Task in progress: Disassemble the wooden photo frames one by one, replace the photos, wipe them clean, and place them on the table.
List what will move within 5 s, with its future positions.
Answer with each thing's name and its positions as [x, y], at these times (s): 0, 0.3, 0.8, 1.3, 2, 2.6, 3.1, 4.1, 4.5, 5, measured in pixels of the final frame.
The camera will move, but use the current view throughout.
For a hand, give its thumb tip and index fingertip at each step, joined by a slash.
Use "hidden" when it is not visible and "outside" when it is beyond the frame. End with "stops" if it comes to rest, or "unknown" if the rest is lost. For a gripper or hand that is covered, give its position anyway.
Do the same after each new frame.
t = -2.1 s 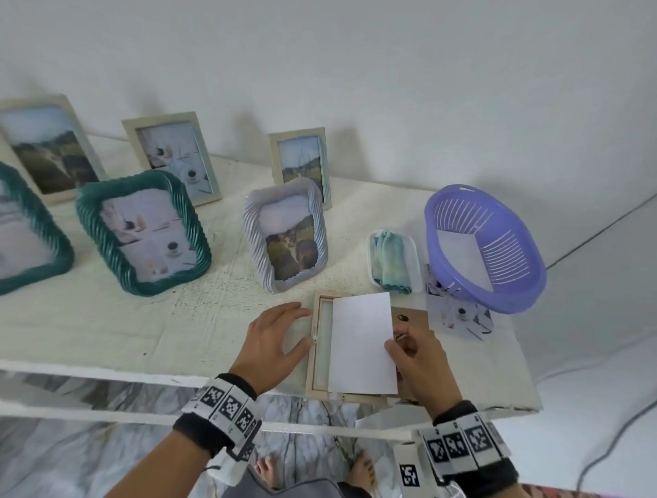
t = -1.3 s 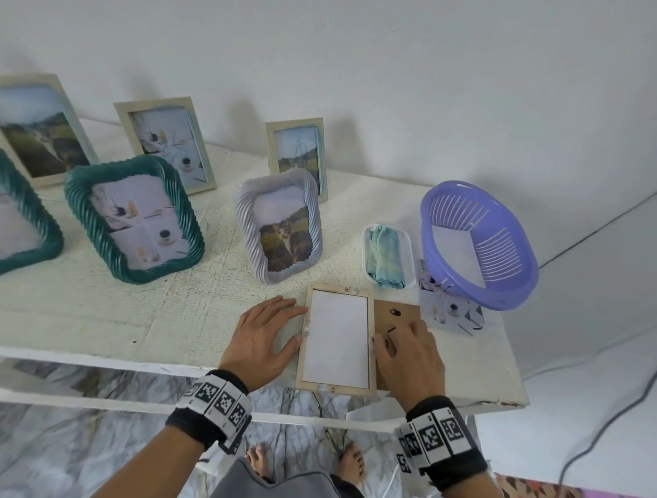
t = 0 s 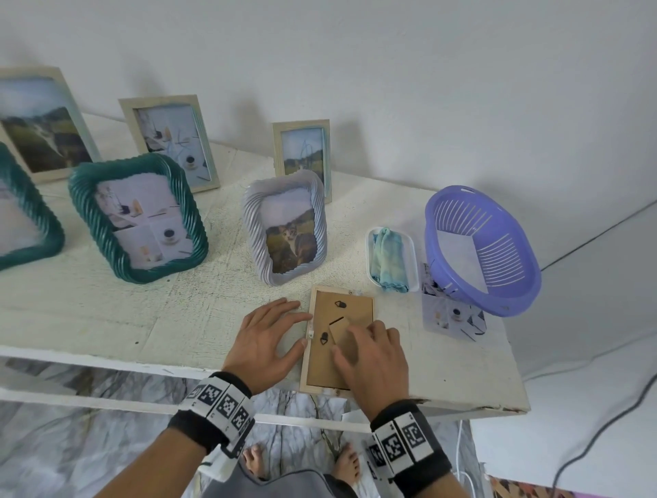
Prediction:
light wooden photo frame: [338, 342] [338, 342] [338, 342] [338, 342] [338, 342] [338, 342] [338, 342] [338, 342] [342, 339] [410, 360]
left hand: [303, 339]/[310, 317] [302, 339]/[309, 317] [304, 339]/[309, 317] [304, 340]/[305, 328] [304, 340]/[312, 317] [305, 338]/[311, 316] [305, 338]/[311, 317] [305, 338]/[312, 315] [306, 293]/[317, 284] [352, 316]/[356, 304]
right hand: [332, 347]/[346, 329] [357, 347]/[347, 331] [375, 349]/[376, 345] [368, 341]/[381, 345] [364, 320]/[366, 307] [368, 317]/[357, 295] [368, 326]/[345, 305] [335, 366]/[349, 317] [362, 333]/[365, 303] [442, 340]/[432, 328]

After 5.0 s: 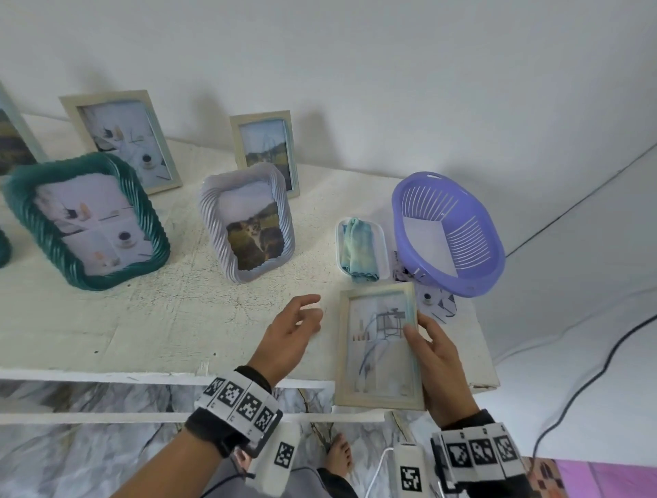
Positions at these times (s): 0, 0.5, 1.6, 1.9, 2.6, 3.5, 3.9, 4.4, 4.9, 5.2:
light wooden photo frame: [380, 346] [295, 323] [262, 327] [265, 325] [253, 320] [240, 314] [241, 317] [243, 319] [250, 324] [254, 326]
furniture collage photo: [380, 345] [296, 322] [264, 325] [259, 331] [252, 323] [242, 311] [242, 313] [239, 322] [249, 324] [252, 336]
teal cleaning cloth: [357, 249] [357, 249] [306, 271] [268, 297] [263, 295] [233, 355] [224, 355] [258, 311] [265, 282] [256, 319]
left hand: [319, 307]/[323, 295] [255, 288]/[255, 260] [231, 283]/[224, 254] [231, 288]/[230, 255] [218, 278]/[209, 245] [199, 276]/[192, 245] [198, 278]/[193, 247] [199, 278]/[192, 248] [208, 280]/[202, 250] [215, 283]/[210, 252]
right hand: [408, 324]/[399, 313] [359, 254]/[360, 249] [298, 275]/[294, 243] [270, 321]/[260, 289] [276, 322]/[260, 292] [238, 375]/[224, 348] [240, 374]/[216, 358] [276, 334]/[253, 312] [282, 308]/[264, 286] [278, 336]/[254, 316]

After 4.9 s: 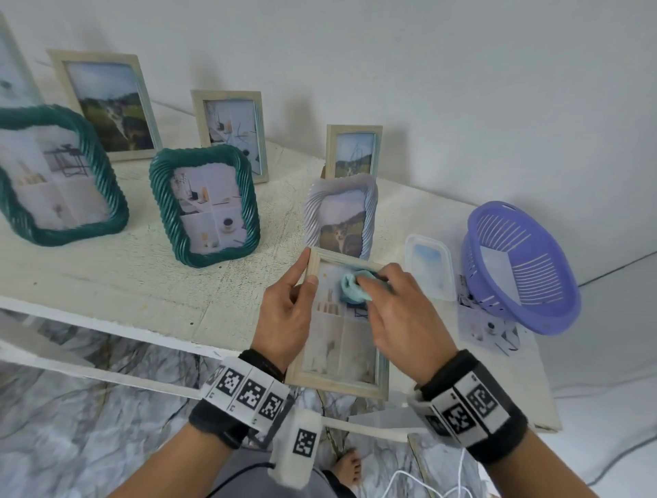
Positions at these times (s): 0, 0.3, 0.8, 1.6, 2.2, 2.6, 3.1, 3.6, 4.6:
light wooden photo frame: [341, 323] [342, 326] [354, 317] [354, 314] [391, 303] [402, 287] [403, 287] [392, 321] outside
furniture collage photo: [341, 323] [340, 336] [355, 314] [357, 313] [394, 301] [395, 296] [397, 290] [394, 319] outside
teal cleaning cloth: [358, 286] [347, 320] [386, 335] [428, 247] [436, 259] stops
left hand: [310, 276]/[305, 247] [315, 280]/[311, 250] [335, 273]/[333, 243] [350, 275]/[345, 246] [403, 260]/[386, 255] [462, 263]/[453, 280] [480, 263]/[441, 252] [369, 246]/[401, 274] outside
right hand: [373, 314]/[357, 290] [367, 339]/[346, 317] [401, 342]/[377, 325] [413, 267]/[430, 245] [477, 274]/[440, 277] [446, 299]/[454, 266] [462, 286]/[447, 287] [462, 283]/[438, 303] outside

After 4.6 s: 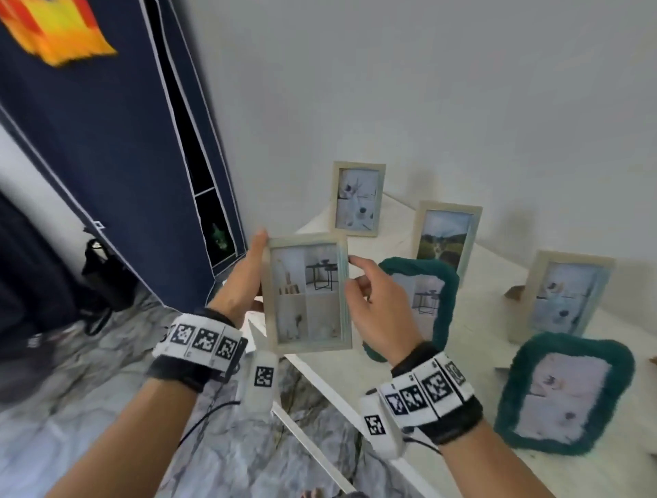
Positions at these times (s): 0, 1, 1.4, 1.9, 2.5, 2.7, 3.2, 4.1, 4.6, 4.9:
light wooden photo frame: [307, 293] [302, 259] [298, 264] [298, 264] [298, 264] [298, 264] [298, 264] hidden hidden hidden
furniture collage photo: [307, 293] [302, 260] [299, 264] [299, 264] [299, 264] [299, 264] [299, 264] hidden hidden hidden
light wooden photo frame: [357, 198] [357, 198] [357, 198] [357, 202] [404, 125] [481, 141] outside outside outside outside
coffee collage photo: [357, 199] [357, 199] [357, 199] [357, 203] [404, 127] [479, 144] outside hidden hidden hidden
left hand: [261, 227]/[298, 257] [266, 202]/[290, 233] [287, 155]/[286, 167] [336, 164]/[331, 169] [379, 91]/[393, 60] [453, 103]/[480, 61] outside outside outside outside
right hand: [346, 276]/[345, 253] [311, 243]/[331, 217] [357, 136]/[377, 131] [378, 181]/[384, 177] [438, 99]/[439, 81] [532, 103]/[554, 67] outside outside outside outside

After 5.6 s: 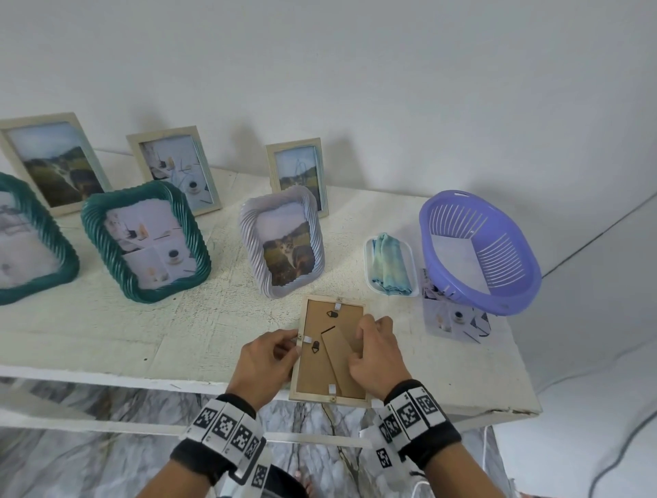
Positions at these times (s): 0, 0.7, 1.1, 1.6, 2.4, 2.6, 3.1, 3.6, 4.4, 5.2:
brown backing board with stand: [332, 349] [332, 349] [332, 349] [332, 349] [332, 349] [332, 349] [330, 348] [397, 353] stops
coffee collage photo: hidden hidden hidden hidden hidden hidden hidden [328, 350] [316, 347] [313, 334]
left hand: [296, 347]/[299, 333] [306, 328]/[292, 337] [307, 334]/[292, 344] [303, 335]/[291, 341] [303, 333]/[293, 329] [303, 333]/[294, 327] [294, 335]/[298, 314] [291, 336]/[295, 316] [288, 335]/[293, 315] [288, 325]/[296, 318]
right hand: [359, 356]/[359, 340] [364, 356]/[354, 329] [334, 300]/[349, 294] [343, 295]/[352, 299] [333, 414]/[326, 402] [334, 411]/[327, 400] [329, 361]/[348, 341] [398, 364]/[415, 346] [290, 388]/[320, 312] [286, 377]/[321, 295]

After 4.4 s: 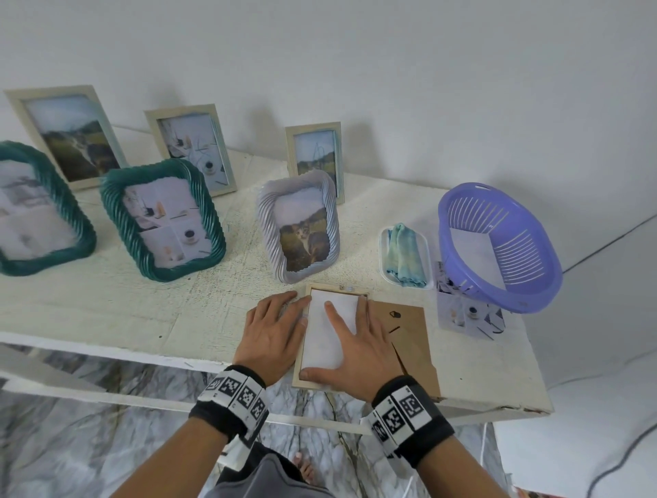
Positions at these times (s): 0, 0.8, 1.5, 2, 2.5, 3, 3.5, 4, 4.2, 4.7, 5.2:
coffee collage photo: [328, 335] [326, 321] [335, 298] [391, 293] [455, 304] [475, 309] [484, 314] stops
purple plastic basket: [500, 247] [500, 247] [500, 247] [500, 247] [521, 239] [516, 256] [506, 260] [510, 260] stops
white-backed photo print: [477, 258] [477, 258] [477, 258] [477, 258] [477, 258] [477, 258] [477, 258] [477, 271] [469, 270] [509, 220] [386, 287]
left hand: [302, 321]/[307, 301] [302, 312]/[309, 304] [330, 295]/[340, 295] [375, 286]/[385, 290] [437, 296]/[434, 284] [454, 287]/[449, 293] [464, 268]/[453, 257] [464, 269]/[450, 256] [464, 268]/[449, 256] [477, 227]/[470, 215] [355, 288]/[356, 283]
right hand: [303, 374]/[334, 300] [298, 362]/[336, 283] [353, 312]/[357, 290] [456, 299]/[465, 276] [534, 283]/[528, 267] [511, 317]/[510, 300] [514, 244]/[508, 233] [501, 267]/[493, 251] [475, 255]/[469, 221] [542, 178]/[533, 163] [420, 299]/[416, 293]

